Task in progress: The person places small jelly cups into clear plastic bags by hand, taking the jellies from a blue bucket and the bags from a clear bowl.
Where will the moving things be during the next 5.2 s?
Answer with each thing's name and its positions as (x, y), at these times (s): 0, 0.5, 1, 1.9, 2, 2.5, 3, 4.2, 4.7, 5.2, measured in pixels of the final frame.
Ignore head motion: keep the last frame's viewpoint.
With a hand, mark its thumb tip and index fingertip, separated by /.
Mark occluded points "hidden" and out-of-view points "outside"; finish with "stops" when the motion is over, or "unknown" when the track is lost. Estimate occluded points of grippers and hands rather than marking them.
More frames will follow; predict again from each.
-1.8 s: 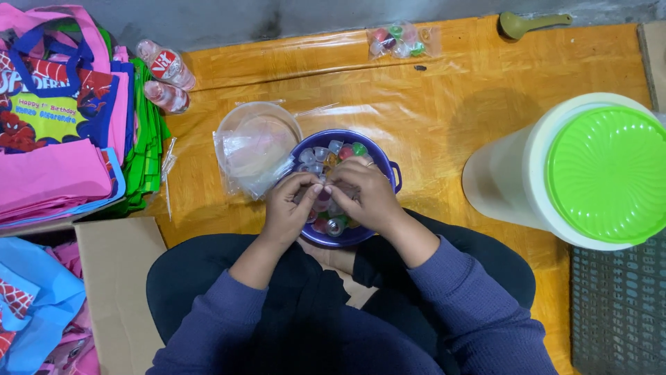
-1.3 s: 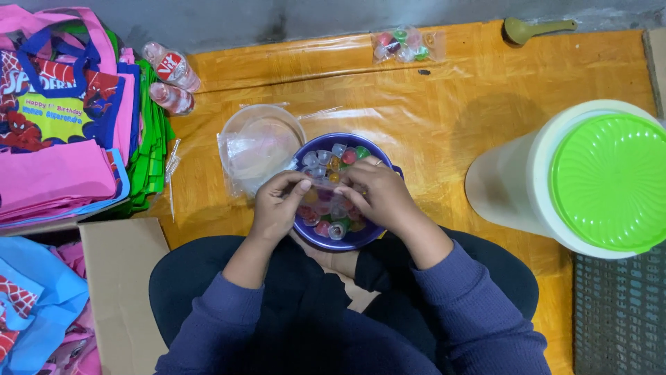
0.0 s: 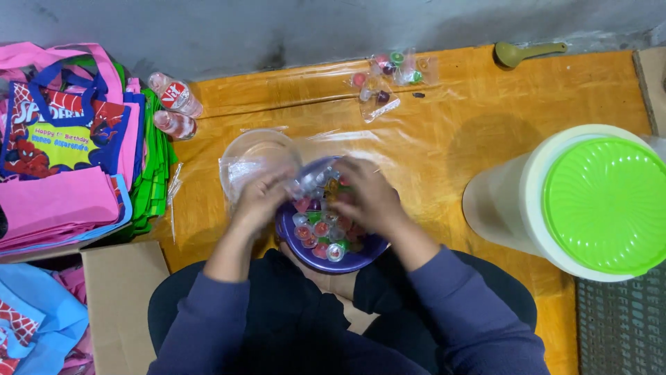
clear plastic zip bag: (304, 183) (323, 205) (325, 199) (322, 191) (321, 191) (321, 221) (322, 249) (305, 213) (322, 220) (292, 199)
red and white jelly cups: hidden hidden hidden hidden hidden hidden hidden (334, 249) (322, 223) (293, 205)
left hand: (288, 190)/(288, 167) (310, 221)/(297, 208) (305, 202)/(293, 212) (293, 201)/(287, 187) (295, 204)/(292, 180) (306, 254)/(323, 206) (322, 268)/(342, 233) (317, 233)/(311, 188) (337, 237)/(332, 197) (313, 211)/(297, 178)
right hand: (333, 207)/(332, 168) (339, 203)/(341, 185) (356, 182)/(357, 176) (354, 184)/(353, 180) (357, 180)/(356, 176) (339, 198)/(340, 191) (322, 265)/(305, 254) (337, 262)/(321, 249) (325, 237)/(314, 218) (360, 246)/(356, 242)

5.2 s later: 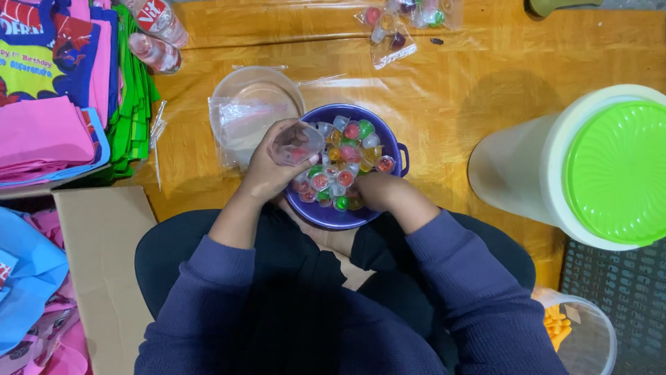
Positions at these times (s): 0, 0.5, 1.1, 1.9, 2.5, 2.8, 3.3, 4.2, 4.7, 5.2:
clear plastic zip bag: (296, 146) (296, 147) (316, 162) (330, 170) (336, 155) (335, 159) (334, 159) (333, 167) (332, 174) (331, 167)
red and white jelly cups: (297, 153) (295, 155) (308, 163) hidden hidden hidden hidden hidden hidden hidden
green and orange jelly cups: hidden (346, 203) (358, 153) (325, 180) (314, 164) (319, 173) (319, 164) (329, 168) (326, 168) (323, 168)
left hand: (319, 161)/(301, 122) (320, 163)/(302, 124) (330, 183)/(326, 136) (344, 196)/(335, 147) (308, 142)/(314, 134) (318, 150)/(324, 143) (309, 143)/(310, 140) (323, 156)/(325, 152) (326, 162)/(333, 160) (315, 153)/(320, 149)
right hand: (361, 202)/(356, 198) (338, 216)/(335, 203) (356, 166)/(349, 138) (342, 172)/(346, 164) (362, 152)/(362, 143) (354, 153)/(356, 122) (355, 146)/(354, 144) (340, 159)/(341, 154) (336, 164)/(340, 162) (340, 163)/(346, 161)

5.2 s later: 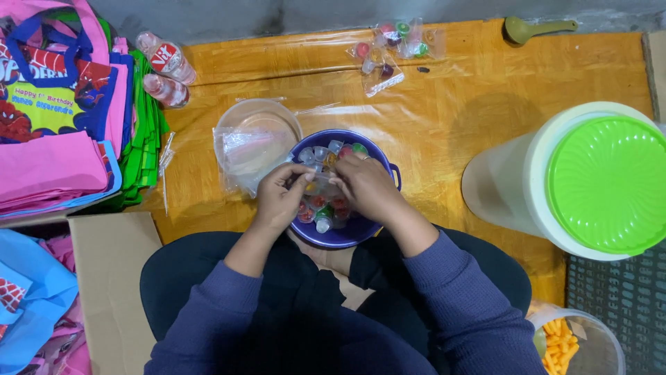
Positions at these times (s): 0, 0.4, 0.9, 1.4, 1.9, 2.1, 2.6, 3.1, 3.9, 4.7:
clear plastic zip bag: (323, 186) (326, 179) (324, 185) (325, 191) (322, 183) (324, 182) (330, 173) (424, 61) (415, 73) (415, 73)
clear plastic zip bag: hidden hidden hidden hidden hidden hidden hidden (256, 152) (256, 150) (206, 134)
green and orange jelly cups: (315, 187) (311, 179) (310, 181) (309, 183) (307, 185) (305, 183) (332, 180) (412, 59) (410, 77) (410, 77)
left hand: (309, 174)/(313, 170) (300, 165)/(302, 161) (310, 173)/(317, 170) (323, 180)/(327, 173) (306, 169)/(309, 169) (299, 165)/(302, 165) (293, 163)/(290, 152) (261, 165)/(262, 164) (229, 133)/(234, 134) (174, 145)/(181, 146)
right hand: (332, 183)/(338, 181) (354, 171)/(358, 169) (335, 182)/(337, 178) (332, 182)/(333, 180) (341, 176)/(347, 175) (347, 172)/(351, 173) (355, 158)/(350, 157) (385, 132)/(381, 118) (345, 163)/(338, 145) (306, 161)/(305, 144)

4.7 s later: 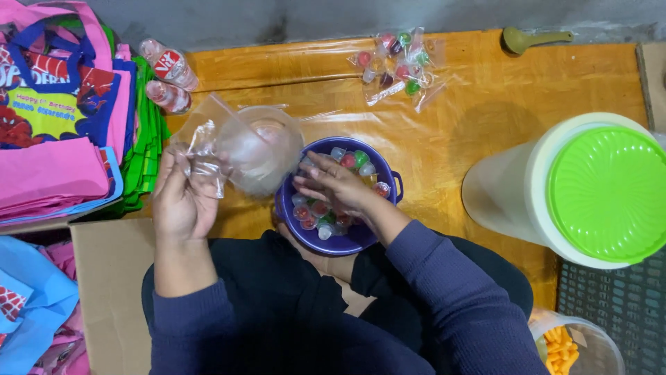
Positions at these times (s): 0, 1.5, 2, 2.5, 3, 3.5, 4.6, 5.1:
clear plastic zip bag: (211, 144) (333, 175) (327, 227) (281, 172) (291, 177) (306, 190) (284, 170) (293, 175)
pink and clear jelly cups: hidden hidden hidden (330, 212) (326, 208) (334, 190) (282, 172) (291, 178)
left hand: (180, 154)/(186, 155) (308, 186)/(306, 154) (329, 261)/(346, 206) (300, 194)/(284, 143) (306, 204)/(293, 152) (318, 215)/(313, 170) (306, 189)/(291, 149) (312, 199)/(302, 157)
right hand: (310, 170)/(308, 152) (370, 173)/(368, 170) (330, 257)/(318, 255) (331, 226)/(328, 219) (326, 217)/(321, 201) (333, 199)/(330, 181) (322, 240)/(328, 230) (357, 207)/(356, 189)

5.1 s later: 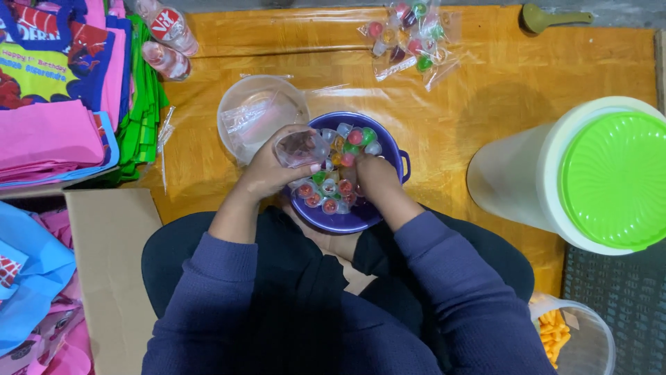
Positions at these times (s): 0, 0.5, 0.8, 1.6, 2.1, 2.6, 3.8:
clear plastic zip bag: (301, 149) (321, 163) (325, 173) (336, 176) (336, 178) (338, 183) (418, 50)
pink and clear jelly cups: (299, 152) (317, 165) hidden hidden hidden hidden hidden
orange and green jelly cups: (357, 179) (358, 157) (345, 177) (336, 189) (336, 191) (337, 190) (410, 65)
left hand: (320, 174)/(310, 130) (338, 195)/(334, 146) (336, 198)/(341, 158) (327, 166)/(327, 156) (325, 164)/(324, 158) (333, 167)/(336, 162) (284, 144)/(269, 126)
right hand: (361, 186)/(361, 168) (344, 176)/(348, 130) (348, 191)/(336, 147) (355, 168)/(357, 152) (352, 170)/(353, 160) (344, 170)/(345, 167) (438, 81)/(446, 63)

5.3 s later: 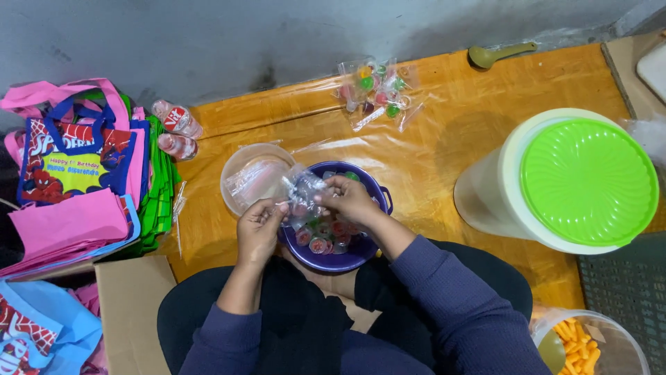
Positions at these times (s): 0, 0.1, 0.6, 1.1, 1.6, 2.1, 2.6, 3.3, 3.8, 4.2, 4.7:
clear plastic zip bag: (302, 191) (305, 193) (314, 190) (311, 221) (311, 221) (299, 249) (289, 223) (261, 197) (280, 201) (306, 213) (278, 202)
red and white jelly cups: hidden hidden hidden hidden hidden hidden hidden (306, 237) (317, 206) (296, 208) (273, 206)
left hand: (287, 205)/(283, 200) (285, 203)/(278, 210) (293, 209)/(280, 211) (304, 209)/(306, 208) (303, 208)/(302, 203) (315, 233)/(325, 219) (301, 232)/(296, 201) (269, 207)/(251, 177) (294, 216)/(271, 180) (319, 230)/(307, 195) (289, 210)/(274, 184)
right hand: (316, 199)/(320, 188) (324, 186)/(327, 182) (340, 169)/(336, 163) (317, 206)/(311, 204) (320, 210)/(313, 204) (310, 236)/(302, 233) (321, 206)/(311, 182) (305, 245)/(296, 221) (311, 223)/(306, 207) (300, 224)/(285, 193) (310, 227)/(298, 220)

